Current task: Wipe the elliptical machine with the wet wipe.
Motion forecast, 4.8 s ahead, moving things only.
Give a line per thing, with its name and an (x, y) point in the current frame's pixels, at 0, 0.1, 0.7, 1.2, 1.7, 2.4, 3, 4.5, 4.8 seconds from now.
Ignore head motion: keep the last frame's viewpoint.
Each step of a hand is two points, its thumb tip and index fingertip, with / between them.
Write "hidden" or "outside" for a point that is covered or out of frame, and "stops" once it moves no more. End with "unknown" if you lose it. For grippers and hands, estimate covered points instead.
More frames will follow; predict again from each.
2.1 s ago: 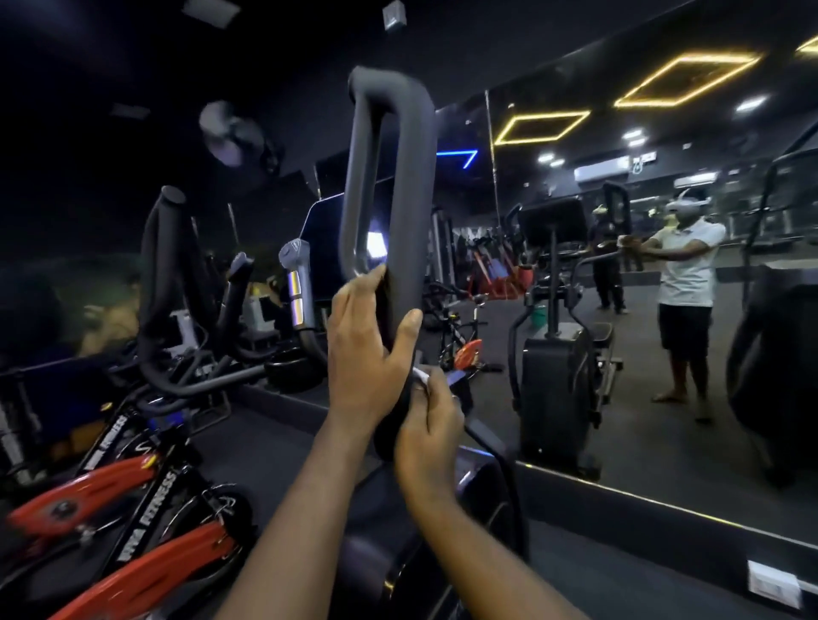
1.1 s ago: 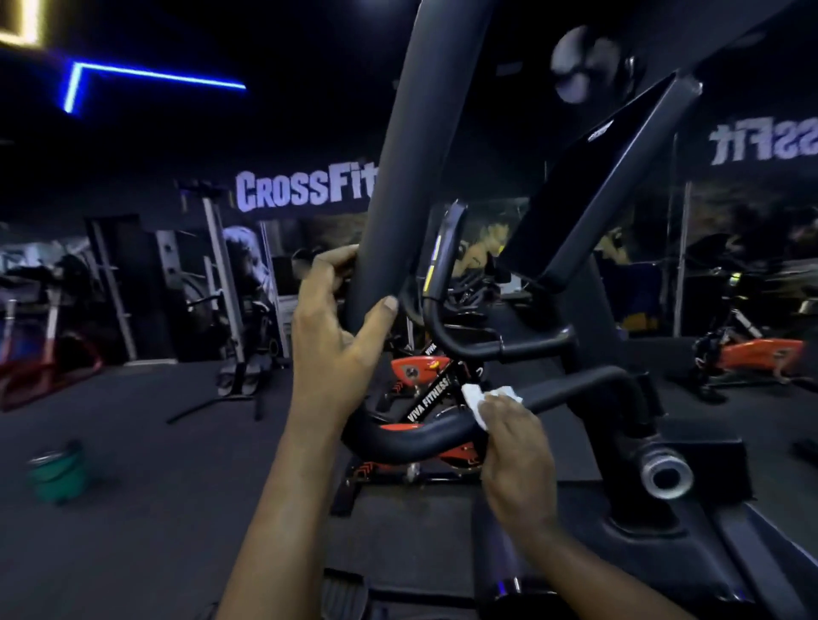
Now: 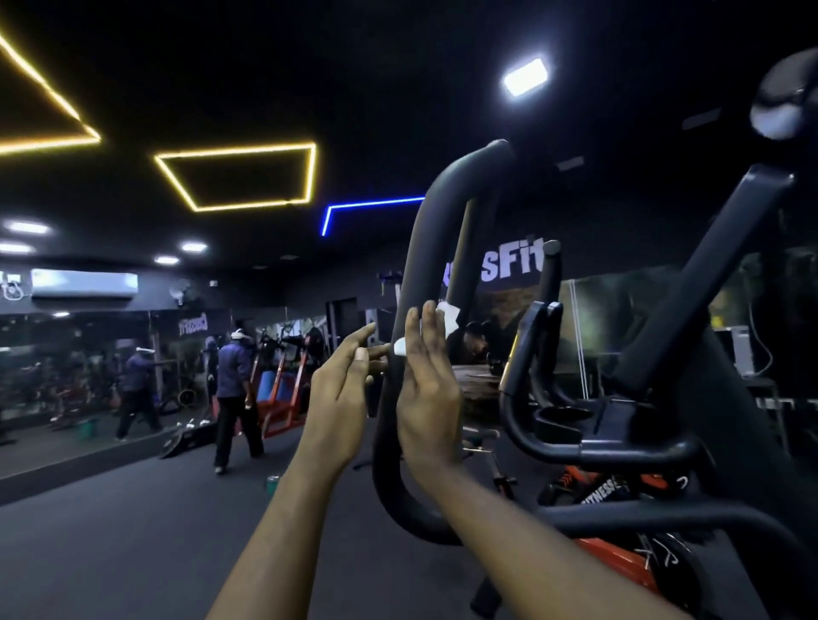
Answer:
white wet wipe: (432, 326) (435, 331) (494, 157) (503, 162) (457, 358) (425, 440) (546, 510) (762, 559) (679, 510)
left hand: (363, 348)/(381, 324) (368, 337)/(386, 315) (392, 268)/(410, 250) (421, 286)/(419, 268) (414, 327)/(411, 332) (402, 390)/(392, 376) (498, 528)/(506, 510) (594, 524)/(574, 508) (581, 520)/(569, 488)
right hand: (413, 356)/(415, 308) (427, 359)/(429, 310) (462, 185)/(454, 151) (503, 178)/(499, 158) (462, 369)/(450, 351) (449, 463)/(429, 441) (554, 576)/(542, 513) (766, 488)/(758, 519) (636, 514)/(630, 504)

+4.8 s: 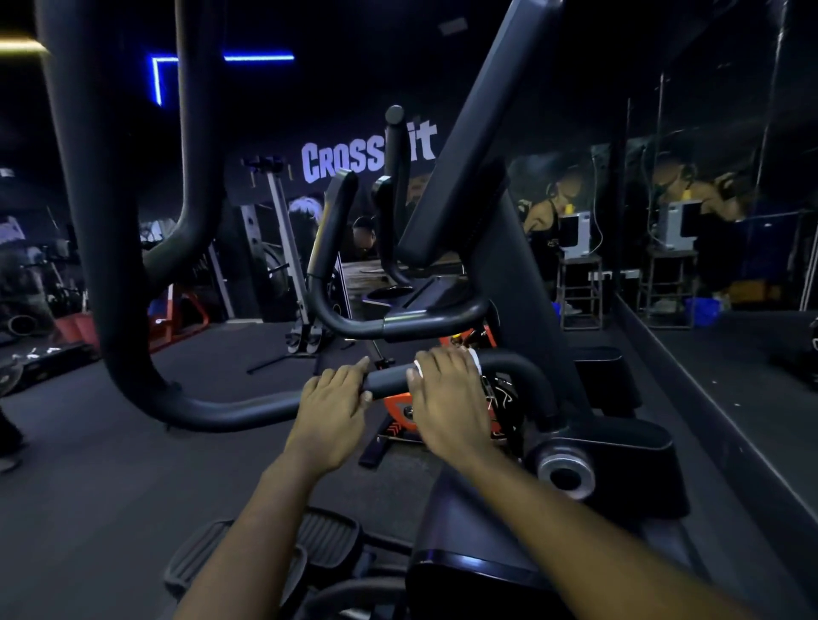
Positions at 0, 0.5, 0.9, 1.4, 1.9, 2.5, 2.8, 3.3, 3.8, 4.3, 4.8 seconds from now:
white wet wipe: (450, 363) (493, 372) (370, 390) (336, 413) (415, 421) (678, 526) outside outside outside (690, 300) (603, 294)
left hand: (366, 386)/(364, 359) (338, 392)/(359, 364) (278, 412)/(296, 384) (216, 448)/(241, 401) (321, 427)/(334, 403) (635, 489)/(638, 494) outside outside outside (680, 296)/(679, 288) (599, 295)/(601, 290)
right hand: (412, 372)/(415, 365) (468, 324)/(478, 351) (392, 372)/(377, 370) (327, 400)/(339, 401) (436, 423)/(419, 402) (680, 508)/(693, 504) outside outside outside (696, 295)/(696, 287) (603, 290)/(605, 293)

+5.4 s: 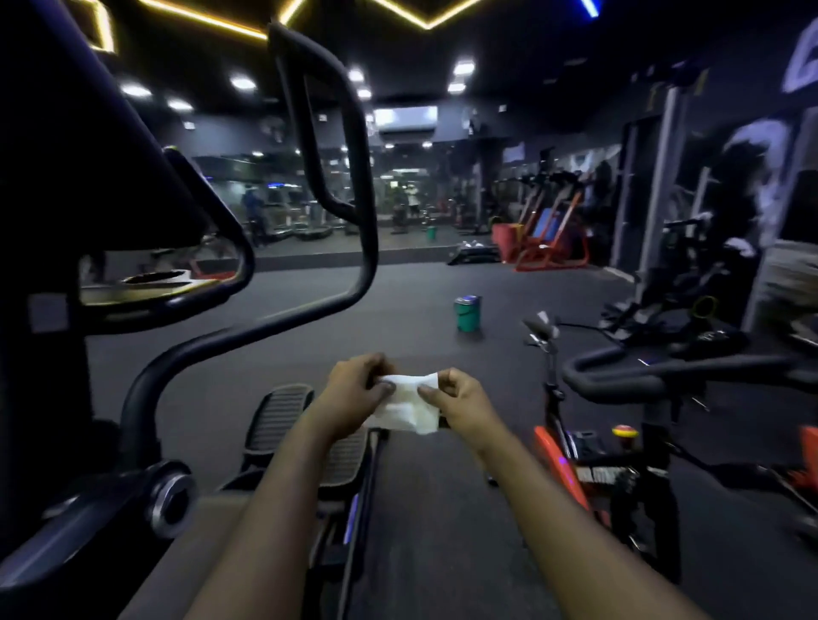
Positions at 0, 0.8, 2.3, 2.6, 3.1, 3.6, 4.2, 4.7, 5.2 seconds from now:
white wet wipe: (408, 403) (431, 316) (296, 265) (315, 250) (349, 203) hidden hidden hidden hidden
left hand: (391, 387)/(390, 384) (417, 312)/(414, 314) (293, 253)/(293, 258) (319, 235)/(314, 239) (364, 175)/(368, 154) (359, 161)/(369, 147) (346, 134)/(367, 101) (348, 133)/(369, 102) (357, 131)/(366, 104)
right hand: (420, 391)/(424, 390) (434, 301)/(444, 309) (286, 262)/(287, 266) (309, 243)/(309, 248) (358, 210)/(346, 191) (332, 184)/(313, 163) (322, 169)/(304, 147) (300, 125)/(297, 132) (289, 74)/(274, 66)

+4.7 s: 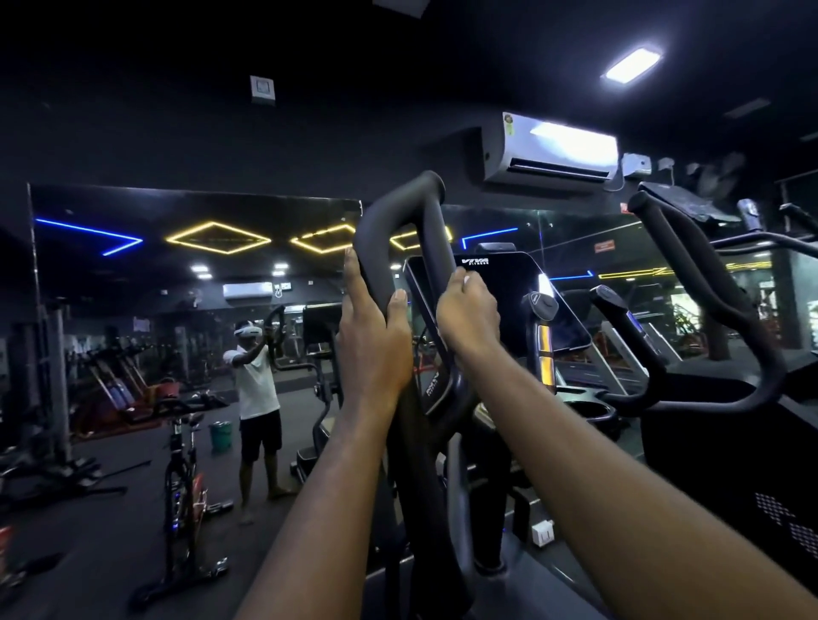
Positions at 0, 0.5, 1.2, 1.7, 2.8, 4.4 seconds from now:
white wet wipe: hidden hidden hidden (366, 225) (422, 420) (492, 557)
left hand: (398, 285)/(346, 242) (382, 285)/(351, 248) (381, 288)/(376, 272) (294, 308)/(311, 305) (388, 317)/(363, 285) (393, 343)/(353, 301)
right hand: (461, 268)/(448, 285) (457, 200)/(449, 209) (384, 188)/(382, 214) (338, 286)/(334, 281) (406, 466)/(423, 401) (486, 528)/(451, 541)

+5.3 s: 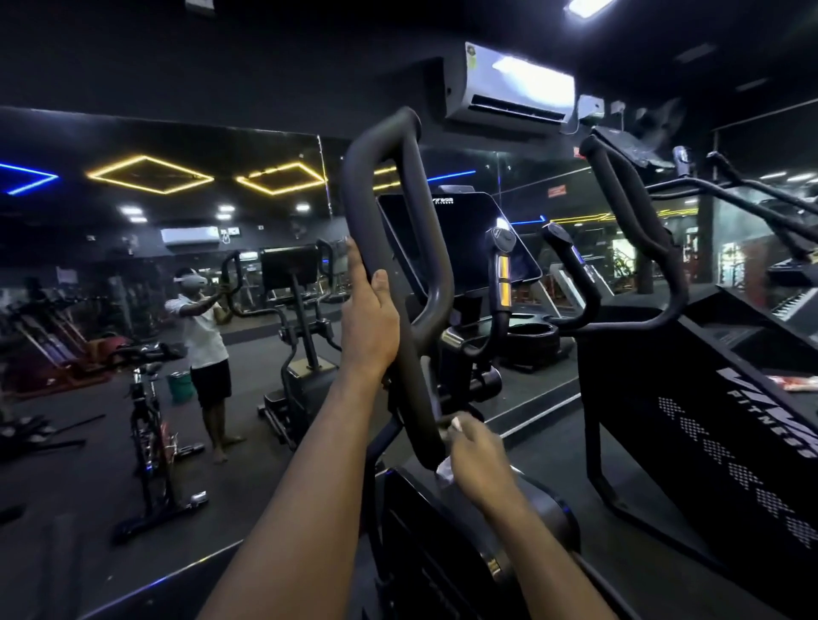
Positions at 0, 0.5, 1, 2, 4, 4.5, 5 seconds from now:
white wet wipe: (446, 465) (345, 431) (303, 399) (404, 308) hidden hidden (388, 238)
left hand: (379, 272)/(345, 235) (299, 367)/(318, 369) (297, 385)/(298, 388) (394, 294)/(398, 291) unknown
right hand: (455, 432)/(445, 448) (334, 427)/(323, 440) (318, 378)/(316, 379) (419, 299)/(417, 299) (333, 197)/(389, 215) unknown

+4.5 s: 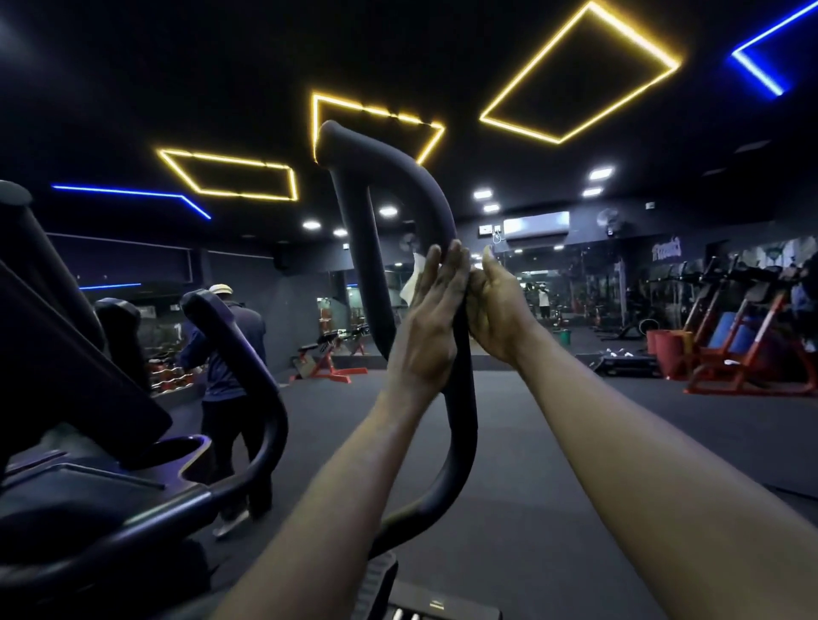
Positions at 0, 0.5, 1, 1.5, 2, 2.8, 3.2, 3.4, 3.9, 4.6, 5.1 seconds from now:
white wet wipe: hidden (375, 275) (381, 326) (386, 371) (407, 398) (446, 445) (425, 500) (442, 487) (433, 498) (423, 509) (399, 503)

